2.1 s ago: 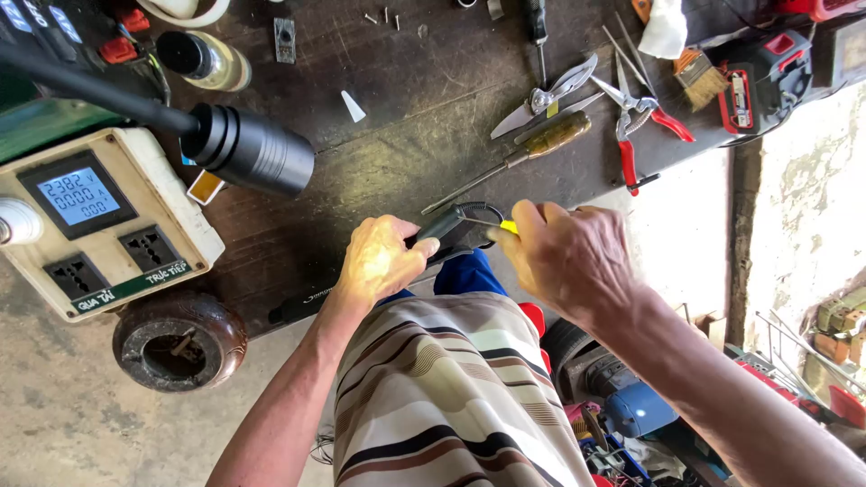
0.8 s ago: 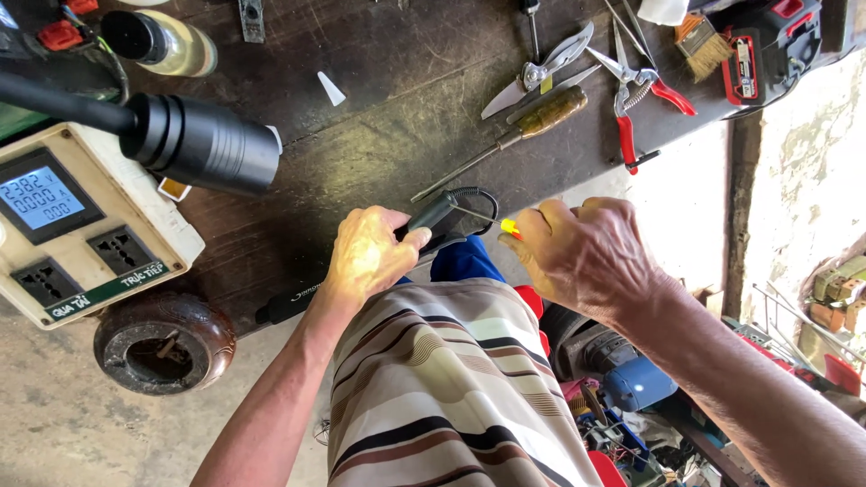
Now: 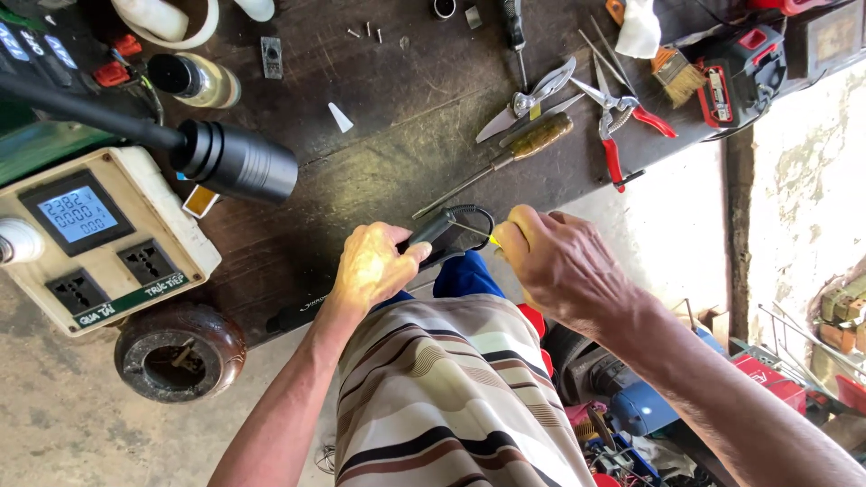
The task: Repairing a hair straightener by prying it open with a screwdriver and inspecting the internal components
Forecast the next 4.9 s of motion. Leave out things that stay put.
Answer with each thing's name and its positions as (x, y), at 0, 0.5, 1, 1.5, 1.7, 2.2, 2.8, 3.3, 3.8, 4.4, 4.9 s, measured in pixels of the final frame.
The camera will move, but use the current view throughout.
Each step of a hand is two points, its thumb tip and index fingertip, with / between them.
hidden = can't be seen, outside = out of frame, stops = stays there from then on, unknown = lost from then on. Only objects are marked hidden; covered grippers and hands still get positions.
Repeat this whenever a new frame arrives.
black hair straightener: (403, 252) (401, 252) (406, 252) (397, 266) (394, 265) stops
yellow-handled screwdriver: (495, 239) (496, 239) (496, 240) (438, 55) (408, 56) (395, 60) (395, 85) (419, 65) (398, 77) (463, 207) (436, 267)
left hand: (418, 249)/(416, 247) (420, 249)/(419, 247) (423, 248)/(410, 256) (420, 255)/(403, 270) (413, 259)/(397, 273) (402, 272)/(393, 279) (407, 270)/(396, 277) (407, 270)/(399, 277) (407, 271)/(394, 277) (409, 267)/(414, 250) (405, 278)/(417, 247)
right hand: (514, 241)/(521, 256) (510, 239)/(524, 260) (490, 251)/(490, 228) (420, 58)/(421, 38) (393, 54)/(395, 19) (383, 53)/(397, 51) (388, 82)/(392, 73) (395, 75)/(404, 45) (387, 73)/(403, 81) (434, 217)/(435, 213) (413, 266)/(408, 262)

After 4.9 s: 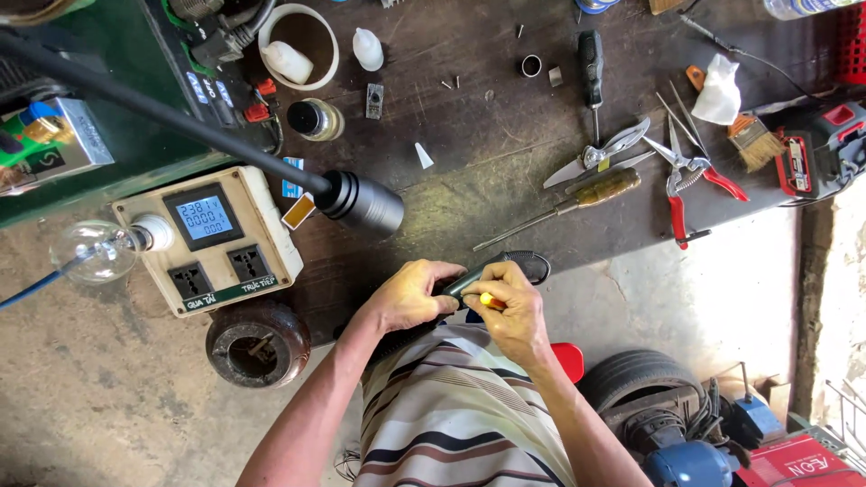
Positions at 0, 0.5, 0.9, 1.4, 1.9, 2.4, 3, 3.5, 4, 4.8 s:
black hair straightener: (445, 294) (443, 298) (444, 297) (452, 303) (486, 310) (486, 315) (476, 307) stops
yellow-handled screwdriver: (490, 300) (481, 304) (471, 316) (515, 318) (527, 315) (534, 312) (583, 354) (550, 363) (542, 353) (540, 352)
left hand: (459, 307)/(473, 278) (452, 312)/(470, 278) (449, 310)/(468, 276) (454, 316)/(471, 279) (486, 326)/(482, 293) (495, 327)/(496, 311) (478, 315)/(486, 303) (477, 315)/(480, 315) (480, 315)/(470, 317) (478, 314)/(465, 316)
right hand: (468, 296)/(464, 292) (462, 298)/(461, 296) (455, 307)/(456, 308) (485, 315)/(489, 311) (500, 298)/(509, 290) (495, 301)/(508, 285) (577, 357)/(596, 339) (546, 372)/(568, 375) (535, 361)/(552, 360) (530, 353)/(544, 347)

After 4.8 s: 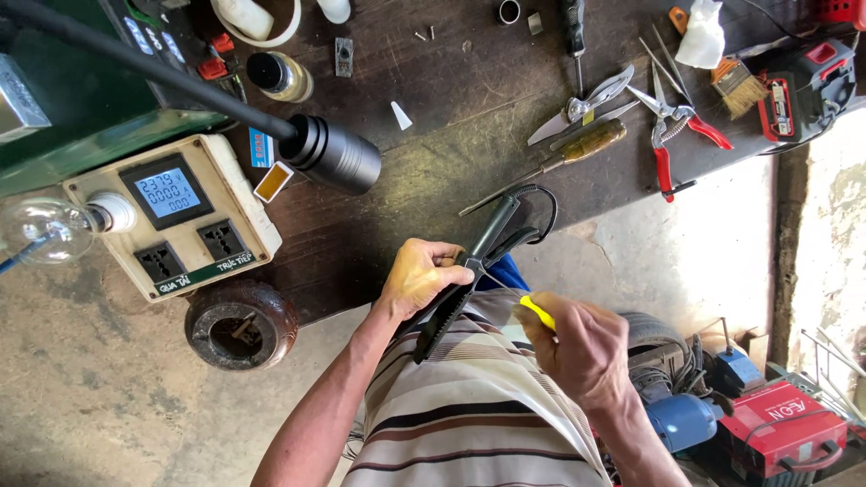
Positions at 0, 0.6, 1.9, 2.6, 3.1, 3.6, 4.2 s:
left hand: (468, 278)/(454, 280) (468, 278)/(466, 277) (472, 282)/(471, 265) stops
right hand: (523, 310)/(536, 303) (523, 315)/(529, 298) (558, 306)/(567, 317) (527, 320)/(534, 311) (511, 324)/(540, 291) (535, 310)/(567, 331) (517, 314)/(566, 325)

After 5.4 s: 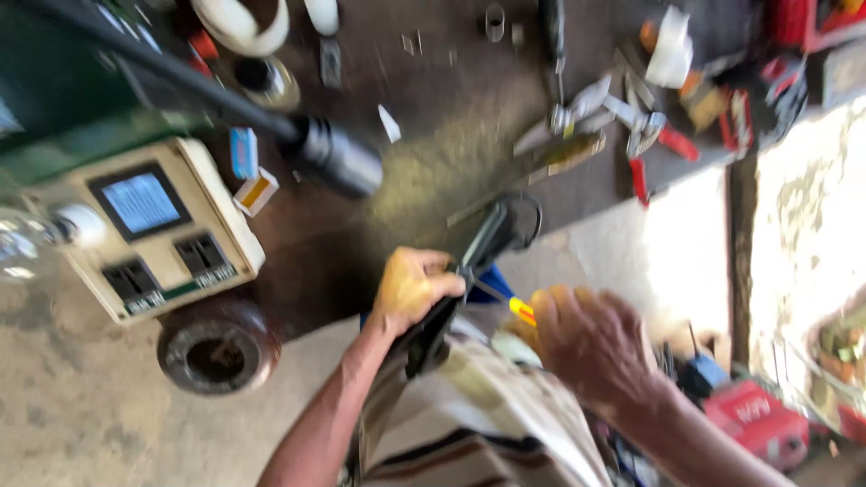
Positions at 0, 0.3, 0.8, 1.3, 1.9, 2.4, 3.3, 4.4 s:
left hand: (457, 288)/(450, 290) (458, 291)/(443, 297) (457, 286)/(438, 294) (456, 286)/(426, 290) (458, 285)/(433, 290) stops
right hand: (509, 317)/(552, 333) (512, 323)/(533, 329) (520, 316)/(537, 320) (505, 331)/(527, 294) (513, 318)/(536, 296) (500, 306)/(554, 329) (514, 310)/(529, 312) (509, 327)/(560, 341)

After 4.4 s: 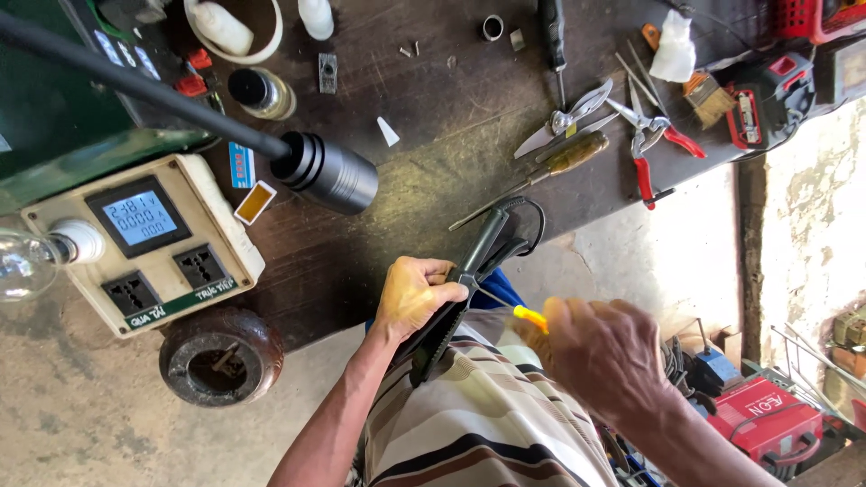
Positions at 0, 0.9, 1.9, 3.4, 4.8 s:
yellow-handled screwdriver: (528, 315) (521, 313) (510, 318) (519, 314) (507, 315)
left hand: (461, 292)/(437, 299) (461, 295)/(450, 301) (467, 298)/(467, 298) (462, 293)/(466, 291) (461, 291)/(448, 298)
right hand: (514, 334)/(566, 347) (533, 322)/(542, 328) (510, 323)/(530, 338) (521, 317)/(542, 333) (509, 333)/(523, 314)

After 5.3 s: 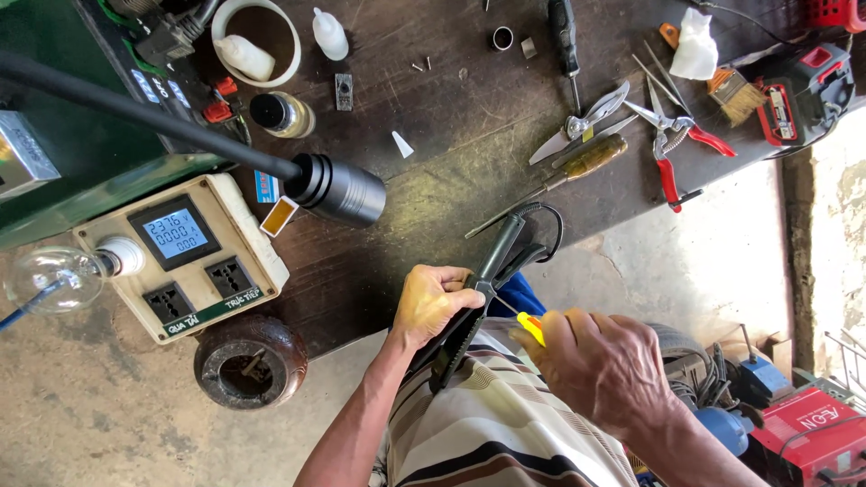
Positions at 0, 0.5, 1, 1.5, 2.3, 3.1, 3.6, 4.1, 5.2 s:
black hair straightener: (479, 291) (479, 291) (479, 291) (480, 291) (482, 291) (477, 291) (479, 292) (478, 290) (453, 318)
yellow-handled screwdriver: (529, 325) (531, 319) (530, 326) (530, 319) (529, 319) (527, 317) (529, 317) (527, 315) (614, 225)
left hand: (477, 299)/(455, 306) (477, 299)/(454, 306) (479, 299)/(460, 305) (478, 300)/(463, 305) (480, 300)/(483, 298) (478, 298)/(467, 303) (480, 299)/(475, 303) (478, 298)/(461, 303) (450, 329)/(437, 324)
right hand: (523, 334)/(563, 351) (550, 316)/(553, 336) (523, 334)/(559, 349) (540, 321)/(546, 337) (533, 331)/(547, 340) (521, 327)/(557, 347) (518, 331)/(556, 344) (547, 315)/(552, 339) (598, 207)/(594, 214)

